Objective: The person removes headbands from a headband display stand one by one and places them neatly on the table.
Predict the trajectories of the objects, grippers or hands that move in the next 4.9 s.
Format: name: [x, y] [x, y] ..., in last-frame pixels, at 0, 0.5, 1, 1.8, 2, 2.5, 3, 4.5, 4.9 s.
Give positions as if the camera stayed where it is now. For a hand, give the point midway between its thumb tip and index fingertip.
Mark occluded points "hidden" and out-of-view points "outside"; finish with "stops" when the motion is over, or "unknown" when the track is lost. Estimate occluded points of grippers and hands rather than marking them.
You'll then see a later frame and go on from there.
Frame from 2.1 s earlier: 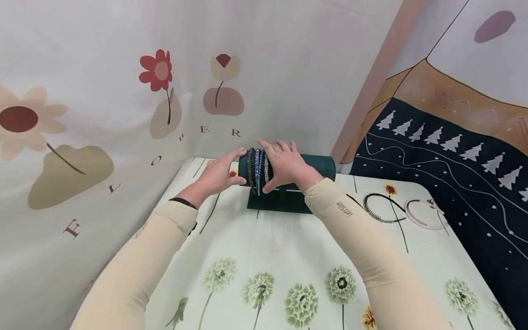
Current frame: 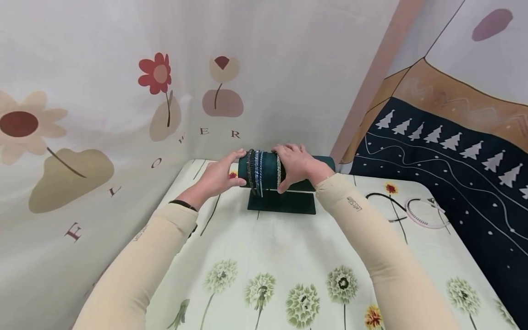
black headband with silver rhinestones: [279, 170] [284, 167] [322, 168] [322, 171] [321, 170] [333, 169] [357, 177] [339, 241] [338, 240]
right hand: [267, 169] [271, 166] [304, 166] [310, 168] [308, 168] [317, 166] [356, 173] [330, 243] [329, 242]

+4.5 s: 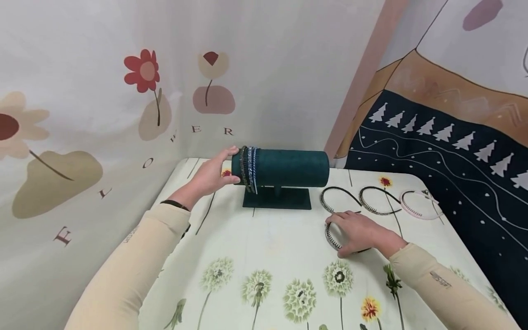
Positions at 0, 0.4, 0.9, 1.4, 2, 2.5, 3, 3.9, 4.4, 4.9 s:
light blue headband: [255, 170] [255, 170] [255, 170] [255, 170] [255, 170] [255, 170] [255, 170] [255, 168] [284, 168] [314, 170]
right hand: [325, 239] [324, 237] [324, 236] [324, 235] [327, 218] [344, 148] [259, 157] [246, 168] [276, 165] [306, 159]

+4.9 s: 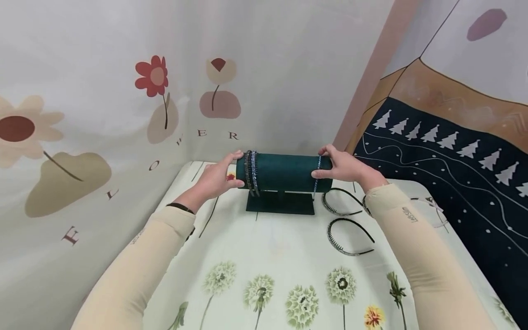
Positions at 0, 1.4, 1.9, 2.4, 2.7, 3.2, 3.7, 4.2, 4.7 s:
light blue headband: [318, 175] [346, 178] [389, 192] [429, 211] [404, 238] [388, 242] [383, 240] stops
right hand: [310, 164] [341, 170] [388, 182] [414, 212] [399, 240] [383, 244] [377, 244] [377, 247] [374, 242]

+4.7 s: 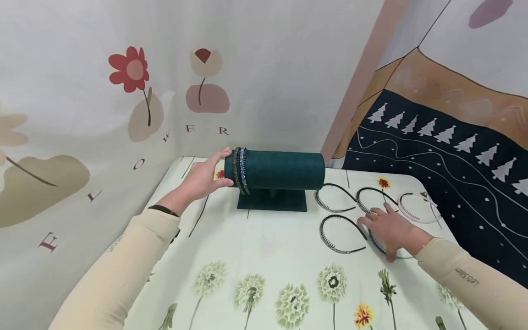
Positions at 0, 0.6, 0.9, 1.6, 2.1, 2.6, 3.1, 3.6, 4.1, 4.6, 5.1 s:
light blue headband: [375, 239] [388, 256] stops
black headband with blue-purple rhinestones: [243, 168] [243, 168] [243, 168] [247, 167] [247, 166] [265, 166] [295, 164] [323, 165] [332, 169] [360, 178] [426, 212]
right hand: [367, 241] [299, 140] [242, 142] [233, 161] [236, 165] [254, 164] [279, 162] [307, 162] [322, 162] [363, 169] [416, 203]

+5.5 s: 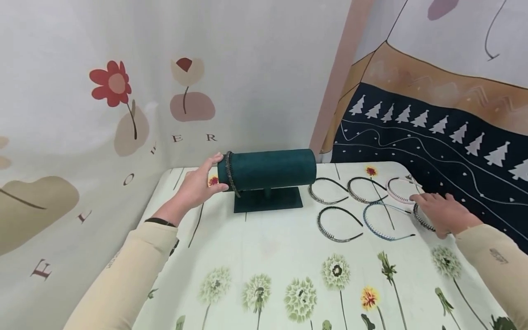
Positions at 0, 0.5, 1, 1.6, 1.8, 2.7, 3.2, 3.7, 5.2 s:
right hand: [422, 213] [423, 219] [414, 221] [410, 220] [409, 222] [411, 216] [422, 206] [390, 159] [218, 167]

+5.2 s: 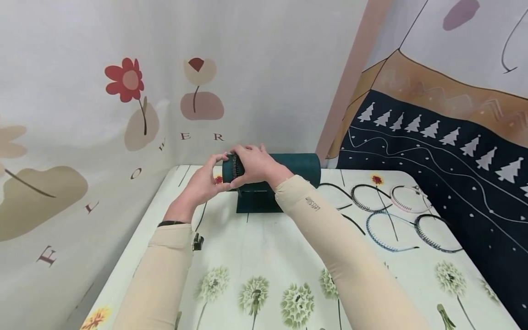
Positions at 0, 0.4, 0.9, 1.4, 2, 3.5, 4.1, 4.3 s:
dark brown beaded headband: [235, 168] [237, 169] [255, 168] [273, 168] [295, 164] [299, 169] [301, 168] [307, 168]
right hand: [223, 167] [227, 168] [243, 168] [262, 166] [283, 164] [288, 167] [289, 168] [294, 168]

